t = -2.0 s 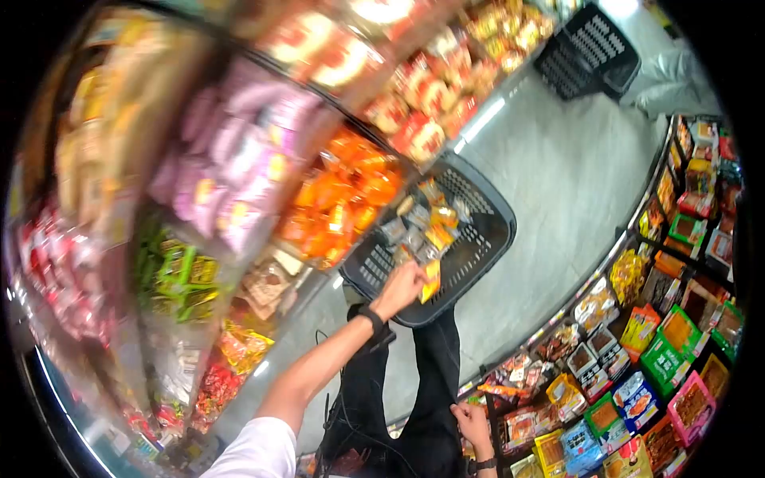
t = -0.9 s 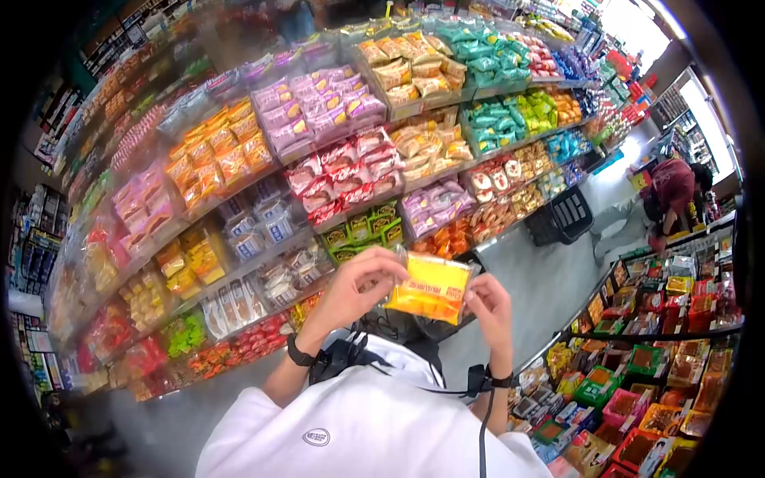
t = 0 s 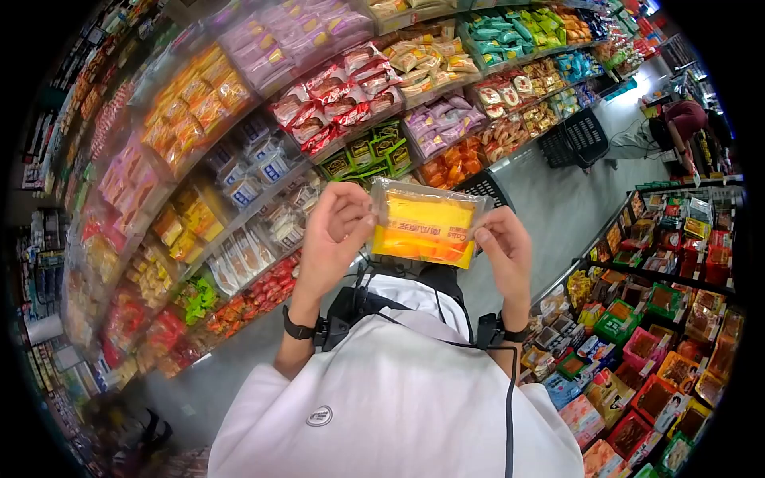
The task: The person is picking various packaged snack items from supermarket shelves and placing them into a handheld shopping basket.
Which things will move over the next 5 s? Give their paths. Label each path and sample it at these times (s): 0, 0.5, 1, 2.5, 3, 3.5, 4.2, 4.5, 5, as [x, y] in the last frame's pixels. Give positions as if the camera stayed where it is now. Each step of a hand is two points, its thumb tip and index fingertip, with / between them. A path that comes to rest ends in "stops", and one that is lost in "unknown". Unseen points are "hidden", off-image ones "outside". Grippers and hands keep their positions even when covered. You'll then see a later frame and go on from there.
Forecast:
yellow cake packet: [424, 225] [446, 224] [436, 210] [433, 229] [408, 239] [229, 227] [184, 248] stops
left hand: [372, 221]/[363, 195] [390, 219]/[383, 191] [402, 217]/[387, 183] [396, 232]/[391, 212] [377, 242]/[362, 215] [215, 241]/[210, 237] [204, 234]/[190, 232] [199, 241]/[191, 239] [299, 245]/[297, 247]
right hand: [477, 230]/[477, 226] [492, 229]/[493, 224] [472, 251]/[471, 239] [469, 226]/[456, 217] [445, 232]/[436, 230] [473, 219]/[460, 200] [498, 252]/[491, 245] [496, 262]/[490, 260] [489, 287]/[484, 290]

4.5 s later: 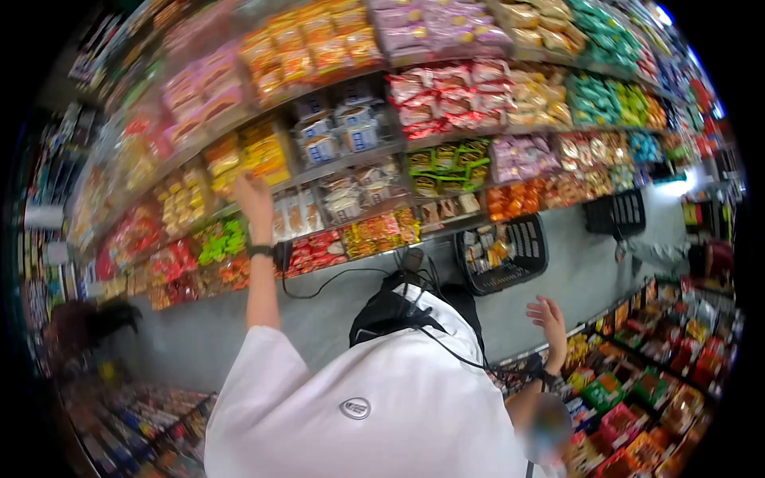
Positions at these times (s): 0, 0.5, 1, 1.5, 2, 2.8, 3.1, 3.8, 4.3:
yellow cake packet: hidden hidden [495, 258] [495, 258] [495, 258] [496, 259] [501, 254] [600, 247] [639, 278]
left hand: [260, 181]/[252, 175] [366, 222]/[364, 224] [464, 231]/[465, 229] [521, 259]/[521, 256] [509, 254]/[507, 254] [493, 253]/[490, 253] [498, 253]/[498, 254] [593, 242]/[593, 242] [631, 277]/[636, 269]
right hand: [545, 300]/[537, 297] [518, 322]/[511, 324] [514, 329]/[507, 333] [508, 319]/[506, 332] [518, 319]/[517, 329] [514, 322]/[519, 331] [514, 321]/[518, 330] [565, 295]/[558, 301] [646, 300]/[638, 288]

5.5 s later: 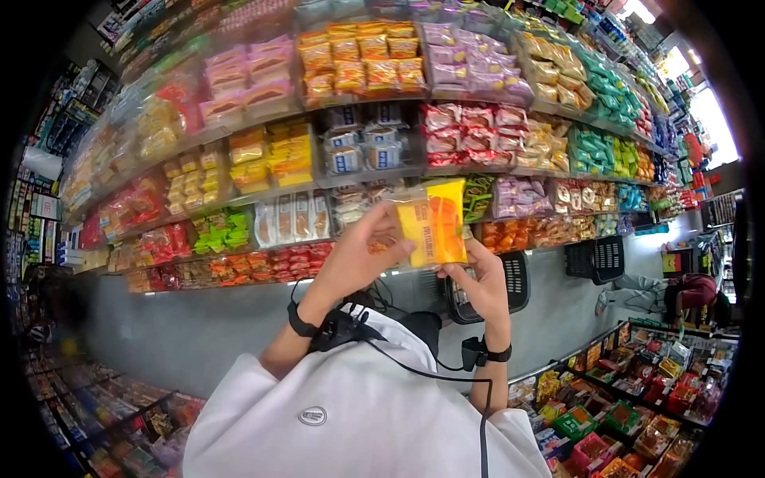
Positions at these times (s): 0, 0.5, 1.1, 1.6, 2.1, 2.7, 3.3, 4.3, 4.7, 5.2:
yellow cake packet: [432, 223] [373, 265] [377, 280] [276, 222] [246, 174] stops
left hand: [409, 248]/[406, 213] [357, 260]/[361, 236] [361, 276]/[359, 247] [260, 228]/[246, 206] [236, 184]/[225, 179] [241, 179]/[232, 167] [288, 217]/[288, 214] [352, 310]/[350, 309] [399, 288]/[398, 288] [505, 265]/[502, 265]
right hand: [445, 271]/[445, 256] [400, 254]/[402, 230] [395, 251]/[397, 248] [656, 417]/[688, 383] outside outside [599, 476]/[613, 458] [453, 400]/[445, 407] [481, 387]/[475, 391] [513, 364]/[504, 373]

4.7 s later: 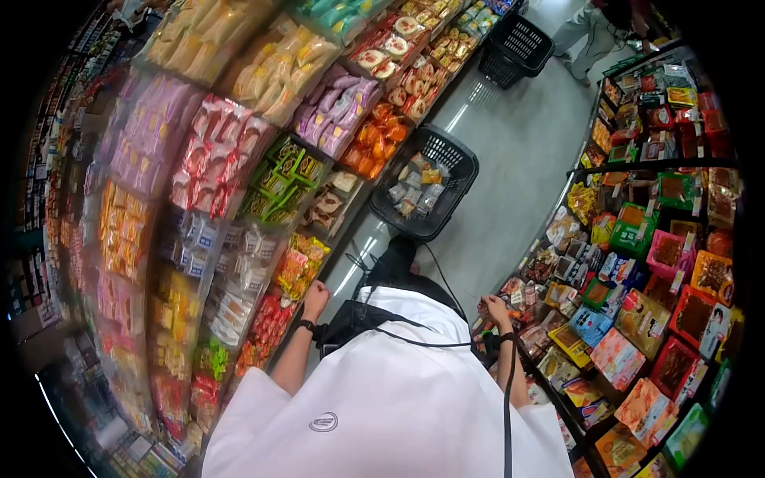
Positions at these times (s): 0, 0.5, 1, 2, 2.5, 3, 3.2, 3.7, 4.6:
yellow cake packet: [430, 176] [430, 176] [430, 176] [434, 179] [454, 154] [466, 121] [451, 154] [379, 331] [273, 423]
left hand: [324, 289]/[323, 290] [384, 182]/[382, 183] [424, 180]/[423, 181] [427, 182]/[430, 179] [444, 161]/[450, 157] [444, 152]/[457, 126] [423, 221]/[442, 195] [353, 392]/[331, 366] [250, 457]/[243, 452]
right hand: [482, 295]/[479, 302] [488, 255]/[489, 269] [486, 219]/[495, 226] [496, 217]/[504, 223] [479, 235]/[485, 245] [481, 156]/[486, 121] [483, 174]/[481, 141] [408, 327]/[392, 310] [277, 442]/[280, 440]

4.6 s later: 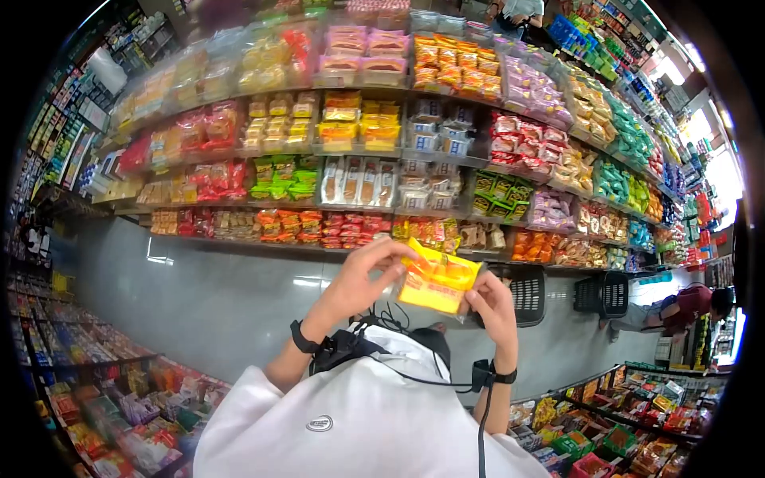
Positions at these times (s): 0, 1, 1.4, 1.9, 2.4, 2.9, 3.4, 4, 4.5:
yellow cake packet: [436, 280] [311, 146] [354, 122] [339, 123] [338, 135] [338, 135] [338, 135] hidden hidden
left hand: [400, 269]/[412, 257] [201, 214]/[196, 214] [198, 197]/[193, 194] [170, 209]/[166, 207] [198, 225]/[196, 223] [236, 291]/[238, 294] [275, 298]/[278, 299] [412, 266]/[410, 271] [481, 261]/[482, 260]
right hand: [468, 292]/[469, 294] [321, 129]/[322, 132] [362, 116]/[363, 116] [321, 113]/[323, 103] [341, 291]/[346, 295] [344, 375]/[340, 374] [422, 381]/[416, 378] [445, 412]/[440, 410] [499, 397]/[494, 394]

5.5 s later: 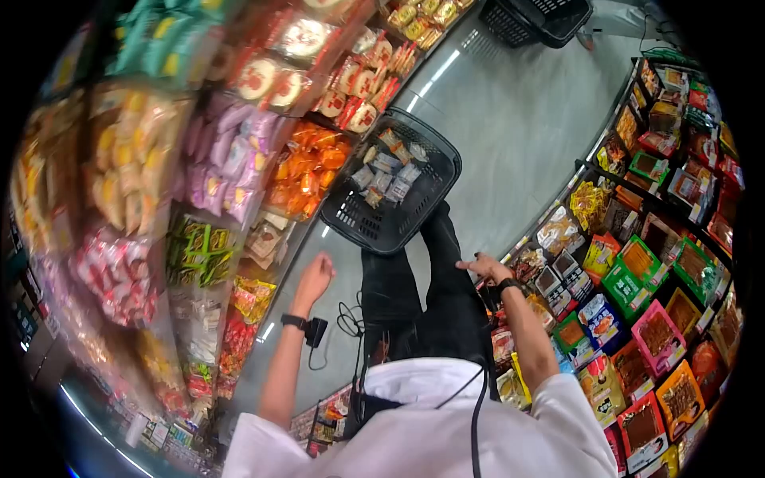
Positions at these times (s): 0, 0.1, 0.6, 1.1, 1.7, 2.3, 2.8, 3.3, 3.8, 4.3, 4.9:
orange striped snack bag: [400, 153] [400, 153] [400, 153] [404, 153] [403, 171] [338, 231] [228, 462] [200, 467] [221, 477] [280, 474] outside
left hand: [327, 264]/[328, 266] [346, 234]/[347, 236] [395, 179]/[395, 174] [409, 161]/[405, 148] [410, 174]/[399, 168] [340, 248]/[326, 185] outside/[180, 439] [177, 463]/[169, 448] outside/[192, 461] outside outside
right hand: [456, 267]/[475, 260] [447, 271]/[475, 260] [449, 264]/[469, 253] [449, 259]/[467, 245] [444, 266]/[465, 254] [418, 253]/[426, 241] [237, 470]/[216, 446] outside/[208, 475] outside [313, 474]/[315, 461] outside

